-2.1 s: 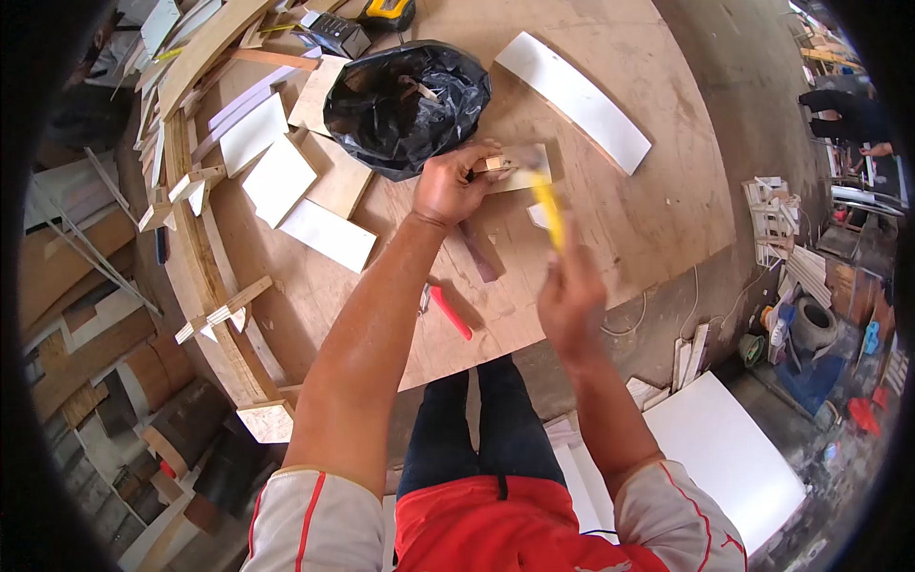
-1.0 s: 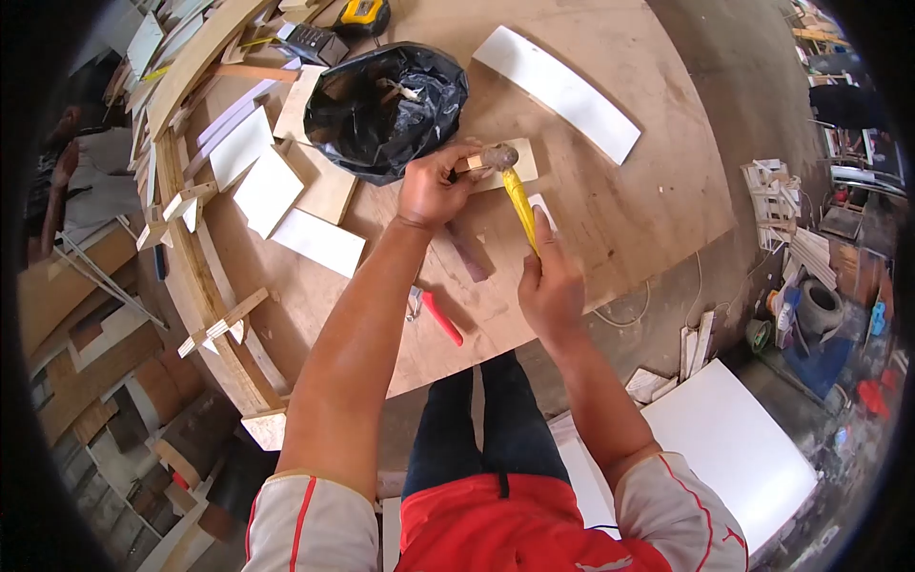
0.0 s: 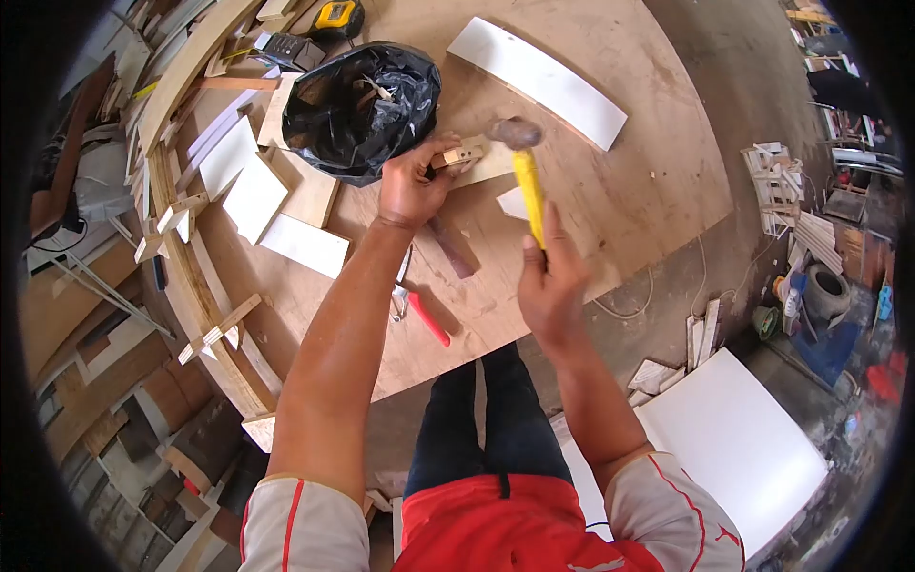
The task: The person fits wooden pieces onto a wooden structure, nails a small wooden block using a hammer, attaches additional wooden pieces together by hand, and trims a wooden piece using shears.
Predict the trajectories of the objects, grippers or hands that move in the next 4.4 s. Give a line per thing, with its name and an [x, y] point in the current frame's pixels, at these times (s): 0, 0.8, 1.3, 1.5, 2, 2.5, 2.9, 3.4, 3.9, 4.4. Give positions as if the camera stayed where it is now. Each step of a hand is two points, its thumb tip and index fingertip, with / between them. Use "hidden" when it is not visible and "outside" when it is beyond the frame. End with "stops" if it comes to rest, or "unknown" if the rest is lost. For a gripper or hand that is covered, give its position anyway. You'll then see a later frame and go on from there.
yellow-handled hammer: [535, 204] [515, 210] [523, 201] [517, 207] [575, 179] [587, 192] stops
wooden block assembly with white face: [475, 162] [476, 160] [472, 164] [476, 160] [474, 163] [517, 280] [474, 529] outside outside outside
left hand: [457, 168]/[454, 144] [458, 164]/[452, 141] [459, 166]/[455, 143] [460, 166]/[456, 143] [453, 168]/[442, 150] [464, 271]/[500, 255] [419, 488]/[463, 471] outside outside outside
right hand: [520, 245]/[532, 195] [519, 241]/[528, 194] [525, 241]/[536, 191] [526, 240]/[534, 190] [576, 200]/[586, 163] [553, 284]/[550, 216] outside/[511, 558] outside outside outside

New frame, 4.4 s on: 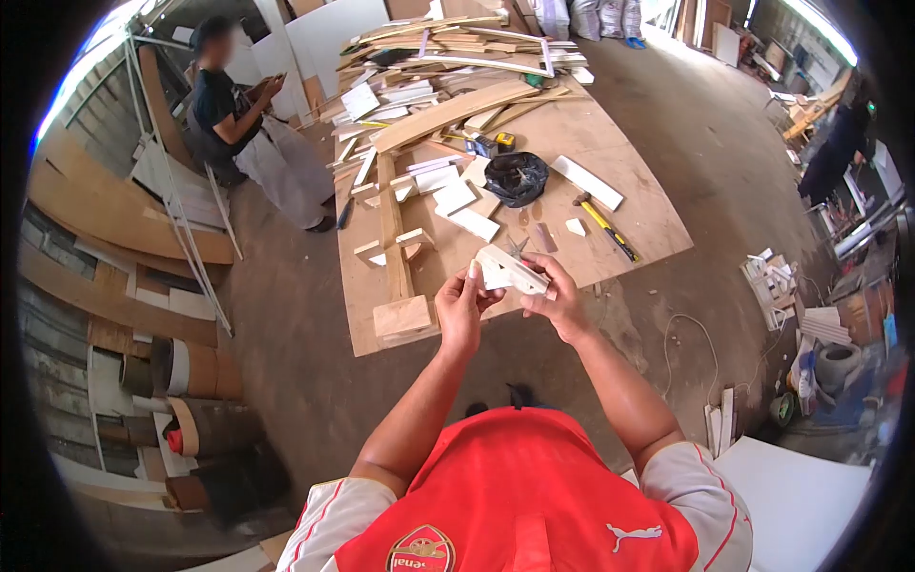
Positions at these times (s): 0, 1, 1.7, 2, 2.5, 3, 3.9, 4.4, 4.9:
wooden block assembly with white face: [509, 272] [373, 274] [371, 212] [384, 206] stops
left hand: [471, 268]/[484, 269] [368, 302]/[358, 272] [373, 226]/[367, 218] [377, 218]/[378, 210] stops
right hand: [522, 299]/[523, 258] [377, 278]/[377, 267] [374, 234]/[380, 224] [382, 219]/[388, 218] stops

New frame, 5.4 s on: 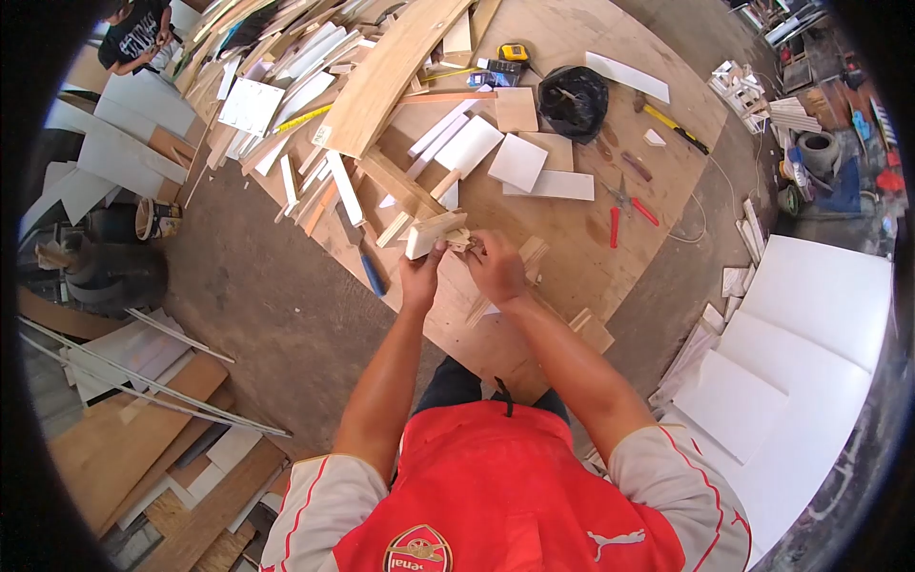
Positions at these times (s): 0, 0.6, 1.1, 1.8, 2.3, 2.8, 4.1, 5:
left hand: [440, 241]/[438, 234] [423, 248]/[426, 225] [417, 247]/[431, 229] [437, 247]/[453, 241] [453, 263]/[449, 249] [454, 262]/[449, 249] [460, 246]/[451, 240] [450, 254]/[447, 239]
right hand: [468, 252]/[476, 235] [468, 272]/[476, 248] [464, 285]/[467, 262] [484, 264]/[480, 251] [487, 272]/[488, 250] [479, 271]/[484, 250] [477, 258]/[482, 252] [470, 257]/[476, 249]

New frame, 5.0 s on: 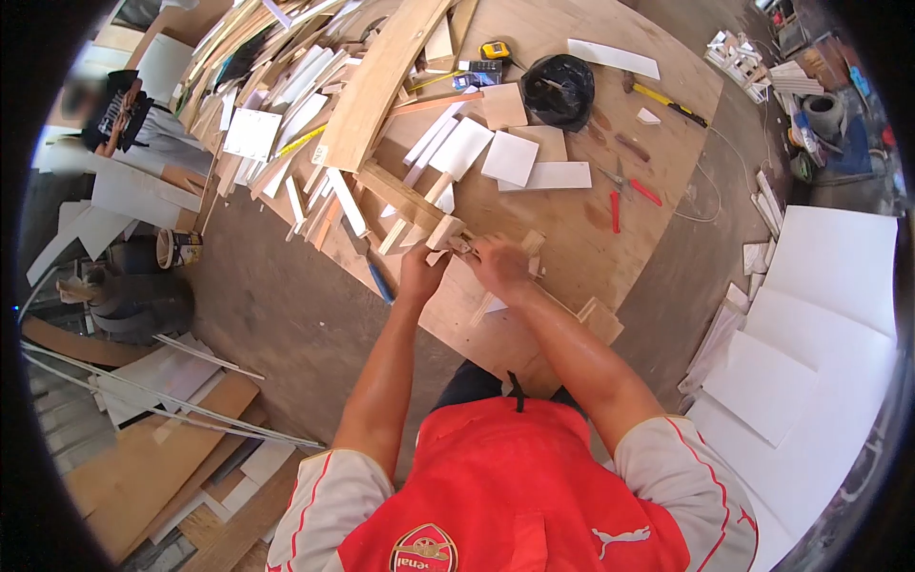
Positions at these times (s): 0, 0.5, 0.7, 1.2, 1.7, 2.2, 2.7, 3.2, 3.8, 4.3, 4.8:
wooden block assembly with white face: [448, 236] [448, 235] [447, 235] [446, 234] [431, 238] [434, 245] [547, 240] [591, 292] [662, 240] [741, 159] [685, 147]
left hand: [449, 254]/[444, 241] [449, 250]/[446, 238] [452, 253]/[446, 241] [453, 260]/[436, 246] [434, 246]/[435, 241] [433, 247]/[441, 242] [561, 246]/[549, 229] [607, 289]/[589, 281] [674, 235]/[656, 232] [751, 162]/[738, 154] [688, 150]/[680, 151]
right hand: [468, 256]/[474, 248] [482, 265]/[484, 249] [484, 267]/[488, 249] [485, 265]/[491, 247] [478, 270]/[484, 247] [478, 268]/[478, 256] [596, 257]/[593, 243] [636, 292]/[629, 283] [692, 243]/[688, 235] [755, 169]/[754, 161] [704, 154]/[700, 150]

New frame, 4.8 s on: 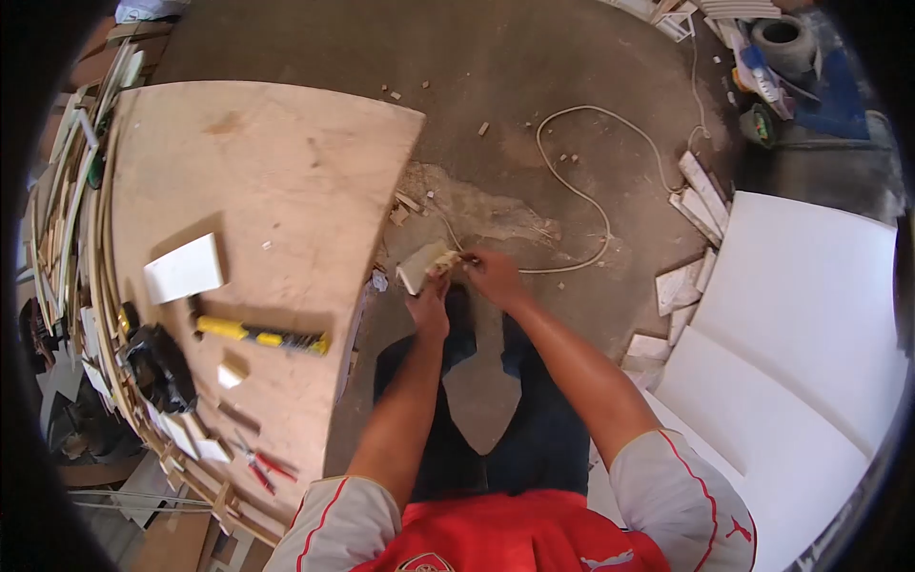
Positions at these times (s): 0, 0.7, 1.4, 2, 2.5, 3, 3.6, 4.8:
wooden block assembly with white face: [425, 266] [400, 230] [409, 221] [437, 281] [170, 552] [172, 568] [161, 555] [138, 542]
small white wood chip: hidden hidden hidden [550, 224] outside outside outside outside
left hand: [432, 271]/[428, 265] [407, 230]/[398, 232] [414, 220]/[410, 221] [435, 288]/[442, 266] [182, 569]/[162, 535] outside/[163, 559] [169, 567]/[151, 544] [142, 550]/[134, 534]
right hand: [468, 268]/[466, 255] [423, 222]/[422, 217] [449, 202]/[447, 200] [533, 207]/[530, 209] unknown

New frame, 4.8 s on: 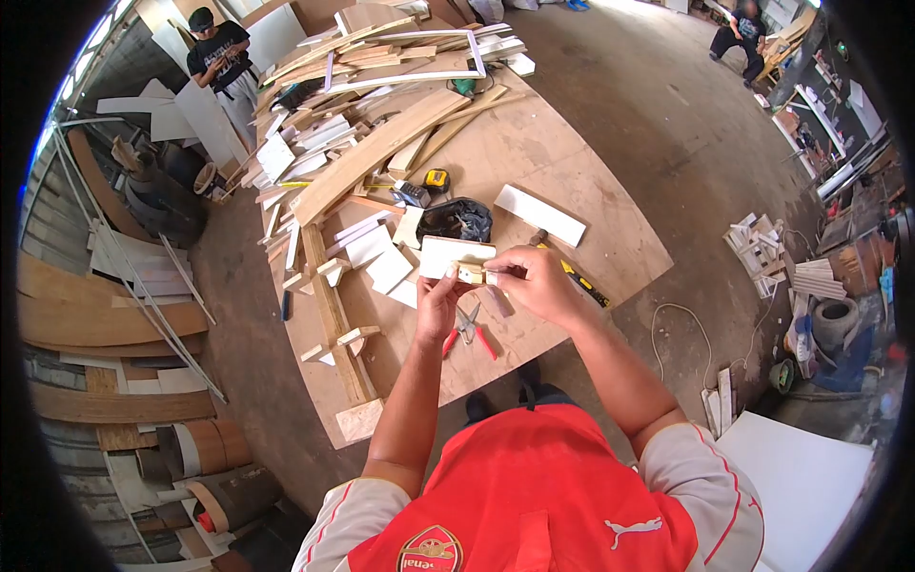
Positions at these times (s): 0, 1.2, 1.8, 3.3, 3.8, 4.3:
wooden block assembly with white face: [457, 260] [466, 269] [470, 273] [474, 281] [428, 323] [467, 308]
small white wood chip: [490, 279] [475, 264] [480, 266] [485, 281] [477, 296] [431, 333]
left hand: [451, 266]/[461, 254] [456, 265]/[471, 261] [458, 263]/[480, 268] [466, 273]/[475, 281] [425, 311]/[425, 317] [428, 332]/[434, 333]
right hand: [497, 276]/[491, 268] [492, 272]/[487, 265] [496, 265]/[495, 266] [491, 282]/[492, 284] [480, 294]/[480, 298] [453, 324]/[465, 327]

